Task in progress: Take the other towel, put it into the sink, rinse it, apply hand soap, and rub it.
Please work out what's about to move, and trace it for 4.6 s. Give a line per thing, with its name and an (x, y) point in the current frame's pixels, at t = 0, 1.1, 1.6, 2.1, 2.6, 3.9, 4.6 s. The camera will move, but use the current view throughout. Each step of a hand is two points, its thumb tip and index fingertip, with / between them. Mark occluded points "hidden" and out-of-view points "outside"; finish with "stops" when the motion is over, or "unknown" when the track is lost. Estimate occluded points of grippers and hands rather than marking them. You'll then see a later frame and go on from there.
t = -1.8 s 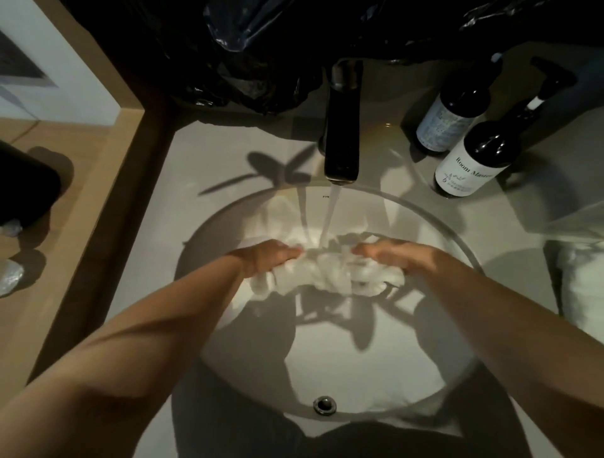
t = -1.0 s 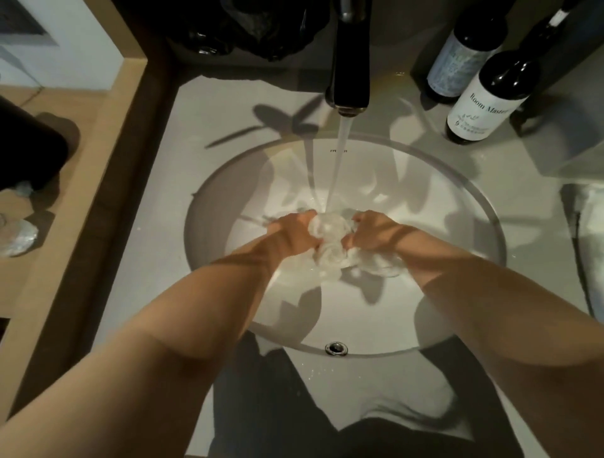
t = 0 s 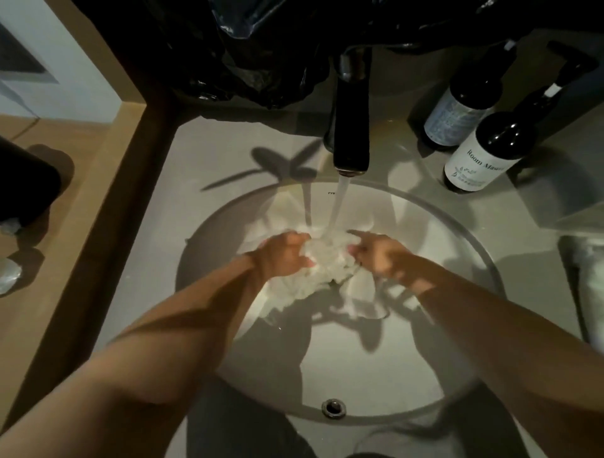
left hand: (318, 256)/(312, 235) (311, 273)/(304, 235) (320, 261)/(317, 241) (330, 282)/(319, 244) (332, 272)/(317, 256) (307, 255)/(309, 222) (319, 264)/(303, 254)
right hand: (349, 245)/(346, 236) (359, 267)/(364, 230) (334, 277)/(344, 253) (335, 279)/(344, 238) (330, 277)/(337, 245) (344, 266)/(361, 236) (331, 267)/(342, 247)

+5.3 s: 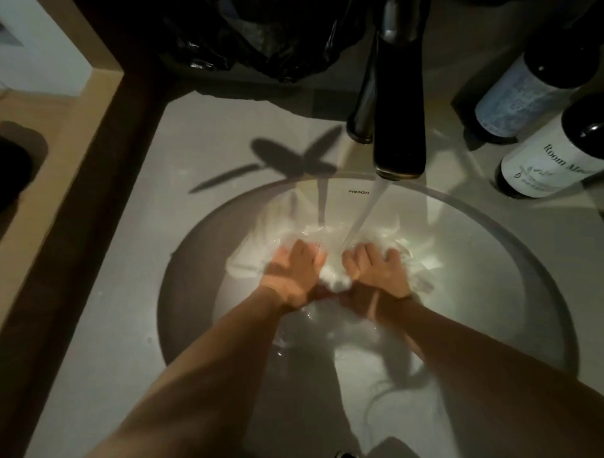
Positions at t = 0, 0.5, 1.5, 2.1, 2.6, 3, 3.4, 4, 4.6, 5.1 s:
wet white towel: (333, 271) (372, 306) (324, 296) (324, 296) (324, 296) (324, 296) (324, 296) (324, 296) (324, 296) (365, 277)
dark soap pump bottle with white label: (557, 151) (557, 151) (424, 309) (354, 364) (384, 349) (374, 345) (334, 346) (310, 345) (422, 283) outside
left hand: (327, 279)/(320, 249) (350, 281)/(354, 248) (445, 369)/(440, 320) (364, 407)/(369, 371) (396, 396)/(388, 351) (384, 392)/(380, 346) (341, 390)/(327, 346) (321, 379)/(304, 351) (420, 327)/(398, 263) (393, 298)/(394, 278)
right hand: (340, 286)/(355, 259) (385, 290)/(387, 248) (428, 304)/(464, 263) (387, 361)/(426, 272) (404, 300)/(423, 245) (408, 306)/(409, 262) (370, 324)/(381, 285) (328, 304)/(339, 301) (493, 222)/(488, 234) outside

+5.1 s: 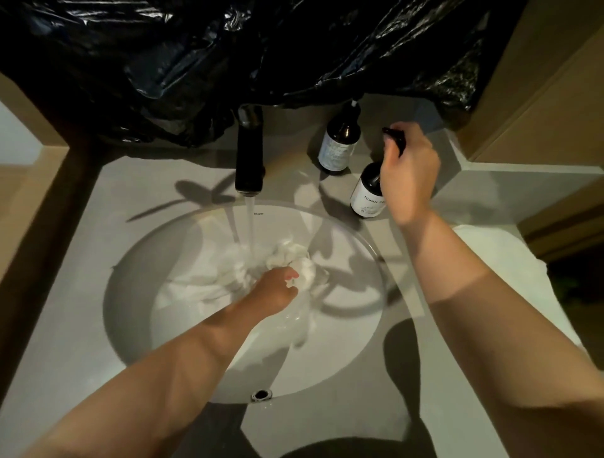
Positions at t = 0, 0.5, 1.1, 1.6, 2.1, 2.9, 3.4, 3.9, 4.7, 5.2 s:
wet white towel: (269, 272) (271, 274) (256, 286) (247, 282) (258, 314) (256, 329) (259, 329) (256, 313) (259, 304) (258, 286)
left hand: (293, 286)/(295, 273) (284, 292)/(294, 277) (241, 320)/(235, 266) (243, 256)/(260, 272) (236, 316)/(221, 289) (243, 333)/(235, 319) (235, 333)/(229, 329) (232, 296)/(234, 286) (214, 290)/(222, 260) (242, 271)/(240, 270)
right hand: (391, 135)/(394, 127) (370, 179)/(390, 127) (280, 303)/(272, 252) (243, 280)/(247, 262) (284, 312)/(290, 279) (267, 298)/(254, 279) (268, 295)/(261, 273) (291, 307)/(287, 294) (295, 280)/(294, 280) (284, 262)/(277, 261)

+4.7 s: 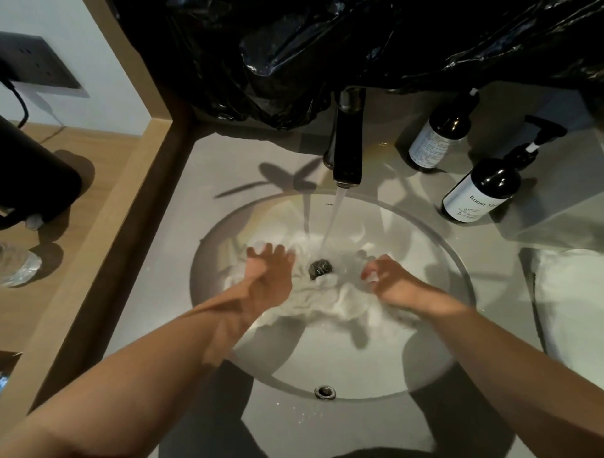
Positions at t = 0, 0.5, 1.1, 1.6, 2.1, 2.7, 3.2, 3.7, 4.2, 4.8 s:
wet white towel: (326, 297) (326, 280) (310, 273) (315, 281) (322, 291) (322, 278) (319, 265) (322, 264) (316, 274) (322, 263)
left hand: (282, 275)/(291, 246) (311, 261)/(308, 259) (306, 231)/(316, 244) (325, 238)/(320, 253) (295, 304)/(306, 269) (305, 256)/(301, 250) (317, 212)/(323, 222) (322, 208)/(331, 217) (299, 290)/(295, 240) (309, 221)/(325, 245)
right hand: (364, 280)/(362, 278) (354, 259)/(347, 257) (332, 247)/(332, 240) (327, 229)/(336, 251) (333, 324)/(340, 277) (352, 263)/(354, 250) (340, 211)/(338, 221) (347, 218)/(338, 226) (328, 292)/(337, 250) (324, 263)/(324, 238)

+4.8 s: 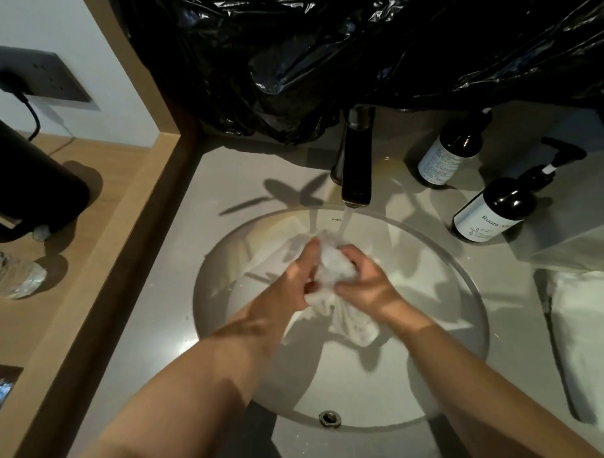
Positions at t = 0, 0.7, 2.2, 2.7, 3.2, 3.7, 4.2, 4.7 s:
wet white towel: (328, 281) (321, 299) (320, 270) (321, 268) (330, 288) (339, 302) (334, 307) (332, 309)
left hand: (315, 237)/(331, 261) (307, 309)/(312, 274) (312, 230)/(329, 243) (319, 222)/(334, 239) (296, 261)/(290, 248) (279, 288)/(308, 267) (298, 321)/(312, 290) (274, 303)/(282, 300)
right hand: (330, 282)/(331, 256) (327, 322)/(332, 272) (335, 235)/(335, 245) (334, 232)/(336, 234) (352, 257)/(355, 259) (382, 313)/(388, 298) (366, 329)/(359, 298) (396, 289)/(391, 267)

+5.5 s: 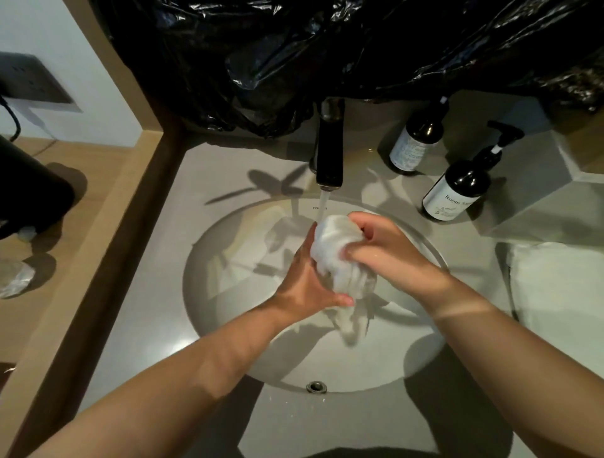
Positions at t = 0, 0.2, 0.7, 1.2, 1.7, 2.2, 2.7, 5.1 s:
wet white towel: (340, 260) (350, 254) (333, 247) (319, 268) (313, 274) (312, 264) (302, 260) (308, 267)
left hand: (355, 302)/(337, 237) (366, 302)/(340, 243) (348, 311)/(336, 246) (269, 267)/(268, 245) (276, 300)/(296, 256) (305, 238)/(308, 247) (287, 214)/(310, 234) (318, 221)/(322, 231)
right hand: (343, 253)/(338, 247) (355, 245)/(343, 222) (341, 231)/(329, 216) (377, 276)/(371, 267) (331, 298)/(330, 257) (339, 239)/(341, 233) (336, 224)/(325, 235) (332, 216)/(326, 230)

